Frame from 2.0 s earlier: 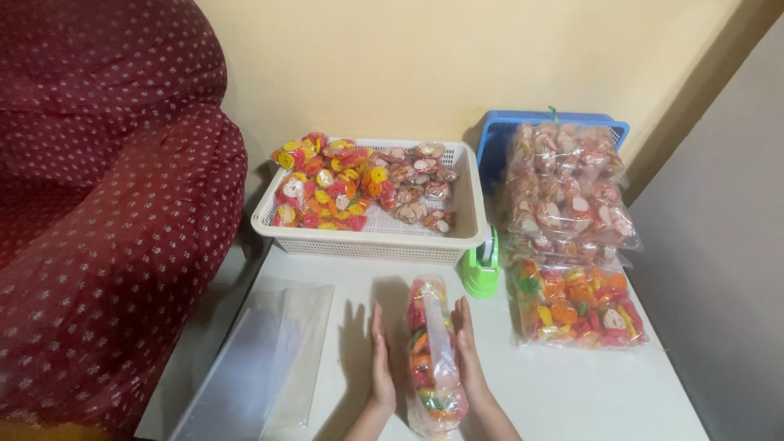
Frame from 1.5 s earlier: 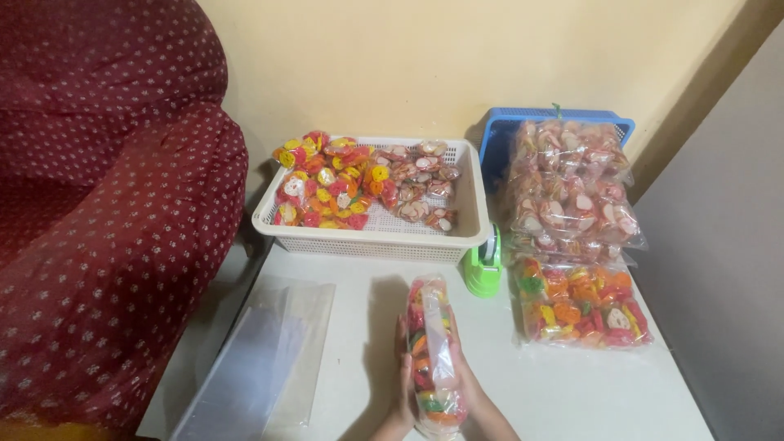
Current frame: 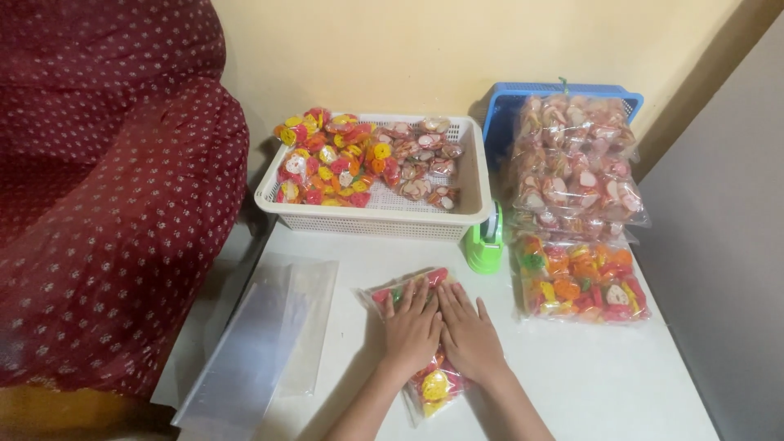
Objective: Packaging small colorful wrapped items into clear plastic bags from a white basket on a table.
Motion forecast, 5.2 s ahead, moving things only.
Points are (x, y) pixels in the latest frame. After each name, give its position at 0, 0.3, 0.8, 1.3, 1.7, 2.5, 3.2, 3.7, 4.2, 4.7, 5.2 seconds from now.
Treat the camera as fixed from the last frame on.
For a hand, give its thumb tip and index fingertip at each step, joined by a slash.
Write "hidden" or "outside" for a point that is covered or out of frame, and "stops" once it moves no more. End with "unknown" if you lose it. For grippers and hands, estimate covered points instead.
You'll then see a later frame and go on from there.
clear bag of colorful wrapped items: (423, 339) (423, 338) (430, 349) (420, 357) (426, 353) (434, 346) (435, 349) (440, 340) (449, 308) stops
left hand: (439, 314)/(439, 291) (438, 314)/(437, 289) (431, 308)/(427, 289) (436, 326)/(436, 301) (433, 321)/(425, 296) (390, 317)/(381, 289) (384, 336)/(368, 299) (392, 384)/(384, 363) (402, 348)/(393, 341) (399, 349)/(399, 330) (382, 345)/(395, 323)
right hand: (440, 319)/(438, 288) (440, 319)/(436, 288) (448, 321)/(442, 283) (432, 340)/(435, 307) (436, 339)/(435, 300) (491, 330)/(511, 309) (490, 344)/(506, 319) (487, 396)/(509, 383) (504, 356)/(511, 353) (509, 364)/(507, 356) (519, 354)/(509, 340)

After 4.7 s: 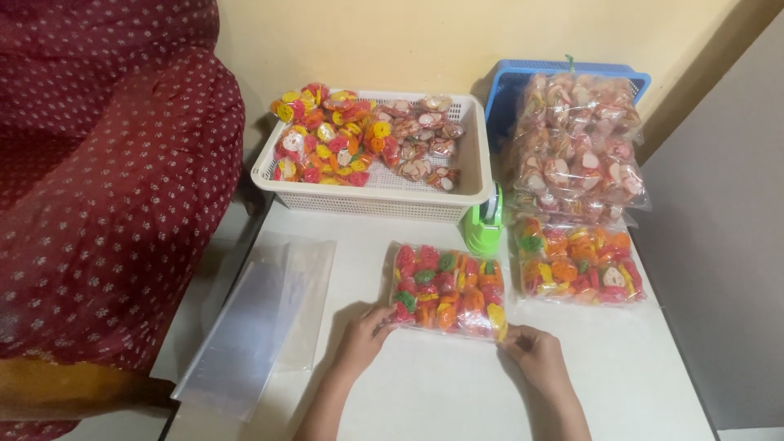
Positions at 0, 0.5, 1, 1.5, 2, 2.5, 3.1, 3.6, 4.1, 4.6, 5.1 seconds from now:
clear bag of colorful wrapped items: (448, 292) (444, 291) (443, 290) (442, 288) (445, 294) (445, 301) (589, 255) (596, 246) (575, 246) (583, 249) (582, 248)
left hand: (395, 327)/(395, 308) (377, 323)/(390, 302) (422, 299)/(419, 270) (447, 281)/(450, 259) (423, 280)/(417, 250) (413, 294)/(393, 266) (546, 245)/(521, 215) (560, 233)/(524, 222) (530, 232)/(502, 223) (541, 293)/(533, 248) (538, 287)/(537, 250)
right hand: (502, 343)/(501, 335) (513, 333)/(503, 319) (473, 302)/(473, 275) (447, 286)/(451, 257) (479, 283)/(500, 254) (491, 302)/(503, 287) (651, 250)/(655, 238) (652, 228)/(646, 224) (629, 229)/(625, 230) (667, 279)/(644, 268) (663, 277)/(636, 278)

